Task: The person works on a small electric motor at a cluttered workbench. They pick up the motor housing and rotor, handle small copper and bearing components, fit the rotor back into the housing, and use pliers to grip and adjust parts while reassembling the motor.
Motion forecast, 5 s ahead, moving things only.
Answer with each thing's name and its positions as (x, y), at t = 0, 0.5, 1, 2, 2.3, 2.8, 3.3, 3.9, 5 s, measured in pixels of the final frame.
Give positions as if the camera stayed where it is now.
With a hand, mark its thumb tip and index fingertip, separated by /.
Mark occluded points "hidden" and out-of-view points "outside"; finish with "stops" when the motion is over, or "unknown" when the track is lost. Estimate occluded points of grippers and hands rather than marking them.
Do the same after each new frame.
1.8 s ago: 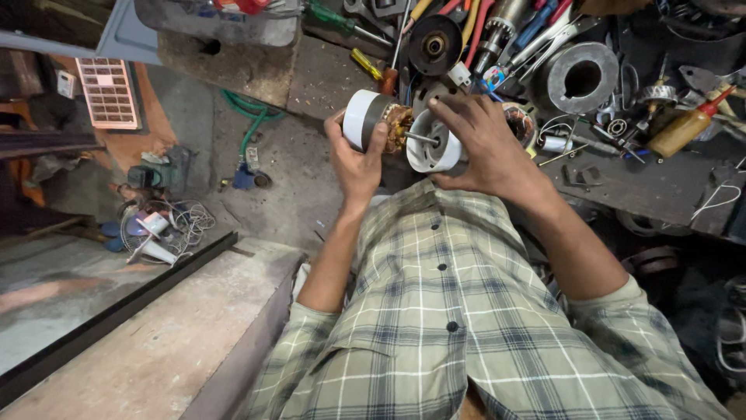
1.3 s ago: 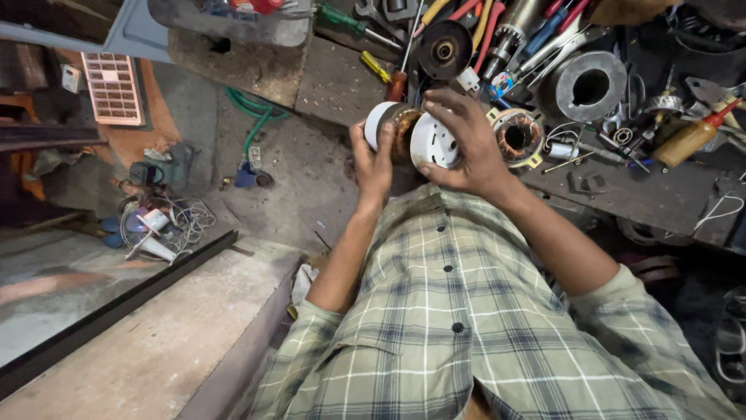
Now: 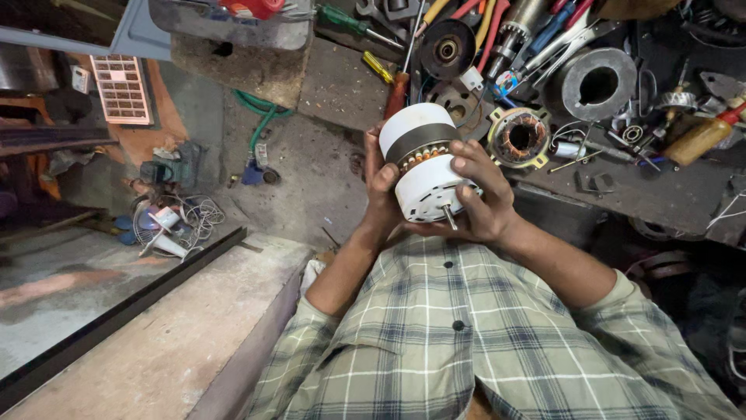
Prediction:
motor body with copper windings and shaft: (417, 132) (413, 105) (414, 94) (420, 85) (417, 82) (418, 56) (416, 47) (410, 54) (406, 52)
white vented motor end cap: (434, 191) (430, 151) (423, 142) (426, 138) (421, 137) (426, 123) (422, 122) (421, 116) (417, 112)
left hand: (392, 167)/(394, 125) (381, 164)/(402, 118) (399, 168)/(389, 109) (398, 161)/(393, 101) (390, 165)/(388, 100) (377, 158)/(379, 66) (384, 152)/(385, 63) (383, 130)/(377, 62) (377, 124)/(378, 61)
right hand: (408, 228)/(464, 187) (396, 170)/(461, 112) (398, 154)/(448, 109) (400, 156)/(458, 99) (393, 158)/(445, 99) (394, 146)/(461, 80) (389, 145)/(462, 81) (442, 117)/(445, 51) (441, 112)/(434, 65)

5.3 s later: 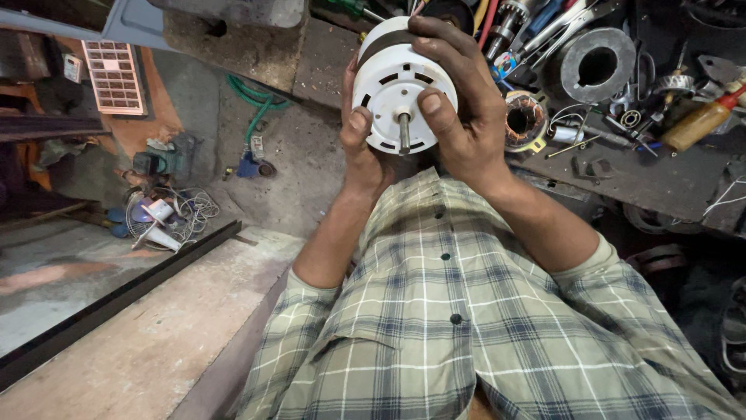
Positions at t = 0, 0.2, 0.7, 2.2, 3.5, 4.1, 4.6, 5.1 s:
motor body with copper windings and shaft: (390, 35) hidden (388, 57) (373, 121) (323, 92) (321, 87) (332, 67) (333, 65)
white vented motor end cap: (403, 100) (399, 102) (402, 108) (377, 97) (339, 73) (334, 62) outside (587, 18)
left hand: (361, 113)/(367, 50) (359, 116)/(368, 50) (363, 117)/(366, 48) (342, 90)/(352, 84) (388, 110)/(348, 60) (361, 94)/(352, 63) (365, 85)/(363, 65) (358, 82)/(359, 65)
right hand: (425, 99)/(421, 47) (426, 102)/(422, 47) (406, 111)/(431, 23) (376, 131)/(378, 61) (345, 102)/(351, 50) (355, 111)/(337, 41) (408, 30)/outside (442, 48)/(445, 20)

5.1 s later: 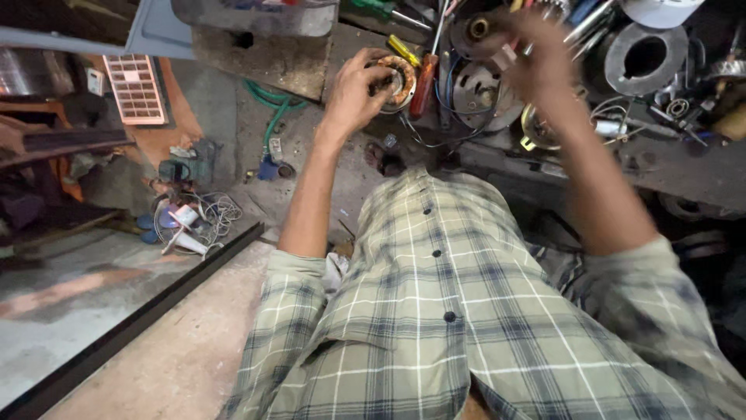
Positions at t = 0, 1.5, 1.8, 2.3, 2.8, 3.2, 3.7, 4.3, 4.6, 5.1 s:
motor body with copper windings and shaft: (394, 83) (384, 101) (384, 104) (386, 104) (381, 62) stops
small amber shaft sleeve: hidden hidden hidden (395, 81) (436, 126) (443, 137) (450, 152) (455, 143) (448, 138) (496, 149)
left hand: (392, 87)/(392, 71) (390, 95)/(390, 80) (395, 87)/(396, 73) (389, 96)/(391, 71) (429, 137)/(430, 116) (435, 146)/(432, 135) (441, 160)/(437, 149) (446, 150)/(448, 137) (438, 148)/(440, 134) (493, 148)/(499, 134)
right hand: (481, 50)/(485, 23) (403, 119)/(400, 94) (407, 118)/(402, 97) (400, 122)/(400, 87) (441, 133)/(434, 121) (448, 144)/(443, 133) (453, 159)/(450, 148) (459, 151)/(460, 137) (455, 149)/(459, 140) (497, 156)/(507, 138)

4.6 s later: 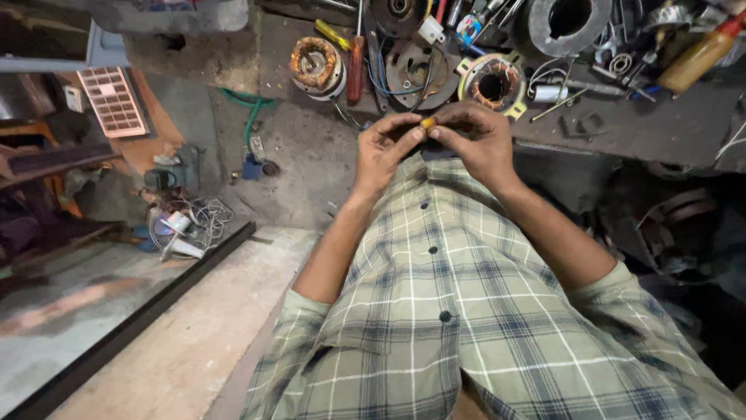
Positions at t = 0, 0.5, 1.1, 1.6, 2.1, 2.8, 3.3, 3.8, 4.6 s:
small amber shaft sleeve: (427, 121) (478, 128) (605, 119) (645, 134) (633, 123) (584, 95) (483, 100) (479, 96) (623, 95)
small yellow screwdriver: (332, 35) (332, 35) (332, 35) (332, 35) (332, 35) (332, 35) hidden hidden outside
left hand: (418, 133)/(419, 118) (474, 128)/(479, 112) (596, 125)/(604, 113) (639, 140)/(645, 126) (620, 131)/(622, 116) (561, 109)/(559, 92) (485, 106)/(482, 90) (492, 102)/(486, 83) (629, 105)/(635, 87)
right hand: (436, 133)/(439, 123) (481, 136)/(490, 116) (602, 130)/(619, 118) (641, 144)/(653, 136) (643, 128)/(649, 113) (599, 99)/(598, 76) unknown

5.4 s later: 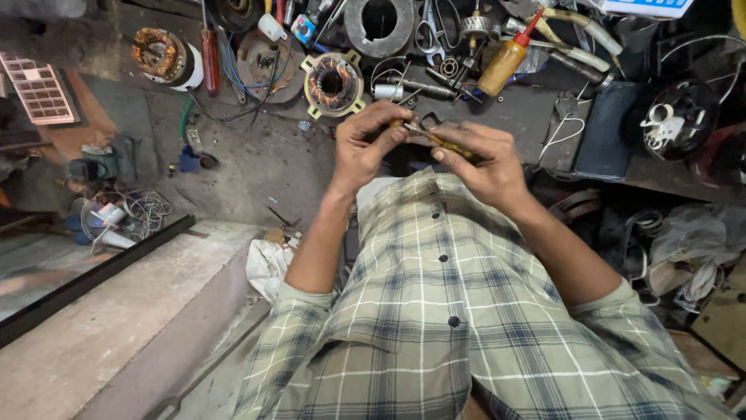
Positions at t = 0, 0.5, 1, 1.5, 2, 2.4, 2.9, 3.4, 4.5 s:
small amber shaft sleeve: (397, 124) (401, 138) (403, 131) (425, 127) (431, 127) (438, 143) (414, 127) (404, 127) (265, 163)
small yellow screwdriver: (449, 146) (437, 147) (439, 138) (453, 112) (454, 127) (456, 140) (521, 118) (546, 102) (546, 102)
left hand: (406, 133)/(409, 116) (405, 145)/(414, 133) (410, 135)/(418, 123) (432, 131)/(430, 110) (432, 142)/(428, 120) (438, 150)/(435, 132) (415, 135)/(411, 119) (404, 135)/(398, 120) (271, 165)/(251, 153)
right hand: (437, 156)/(435, 129) (440, 164)/(434, 142) (441, 151)/(429, 136) (444, 124)/(447, 109) (435, 134)/(442, 118) (446, 146)/(445, 133) (519, 130)/(525, 110) (417, 126)/(413, 117) (263, 164)/(257, 154)

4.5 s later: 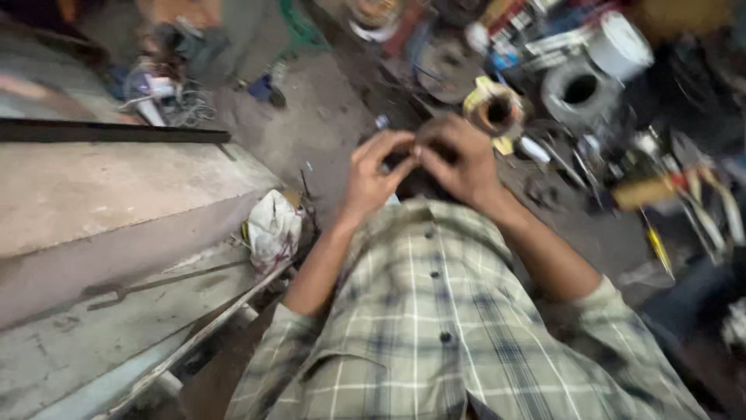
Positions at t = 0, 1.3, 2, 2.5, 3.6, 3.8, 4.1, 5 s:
small amber shaft sleeve: (416, 150) hidden hidden hidden outside outside outside hidden
left hand: (417, 154)/(411, 135) outside outside outside outside outside outside unknown
right hand: (415, 151)/(418, 140) outside outside outside outside outside outside unknown

